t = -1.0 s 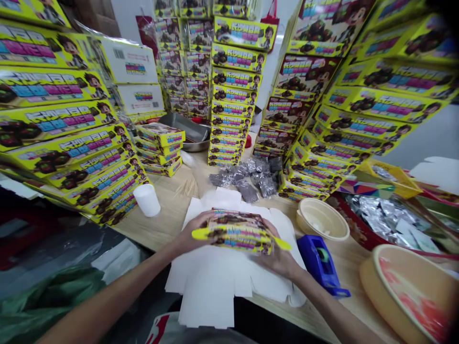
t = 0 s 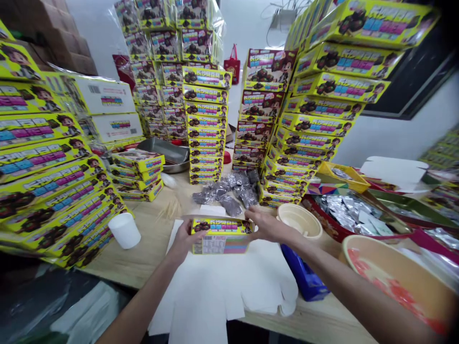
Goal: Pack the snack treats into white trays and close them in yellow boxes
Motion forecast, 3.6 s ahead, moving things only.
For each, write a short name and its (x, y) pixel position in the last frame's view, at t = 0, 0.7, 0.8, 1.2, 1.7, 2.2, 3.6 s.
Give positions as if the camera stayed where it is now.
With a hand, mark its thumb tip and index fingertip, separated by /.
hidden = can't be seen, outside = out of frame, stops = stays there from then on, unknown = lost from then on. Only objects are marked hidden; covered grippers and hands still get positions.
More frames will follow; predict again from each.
yellow snack box: (222, 235) (220, 237) (221, 237) (221, 236) (254, 245) stops
left hand: (207, 233)/(202, 220) (190, 218)/(196, 221) (191, 226)/(196, 228) (218, 240)/(233, 230) (257, 246)/(265, 236) (258, 249)/(260, 238) (259, 247)/(269, 240)
right hand: (248, 237)/(247, 225) (244, 237)/(242, 228) (243, 239)/(240, 229) (241, 250)/(243, 219) (321, 282)/(319, 285) (331, 300)/(329, 303) (324, 282)/(322, 283)

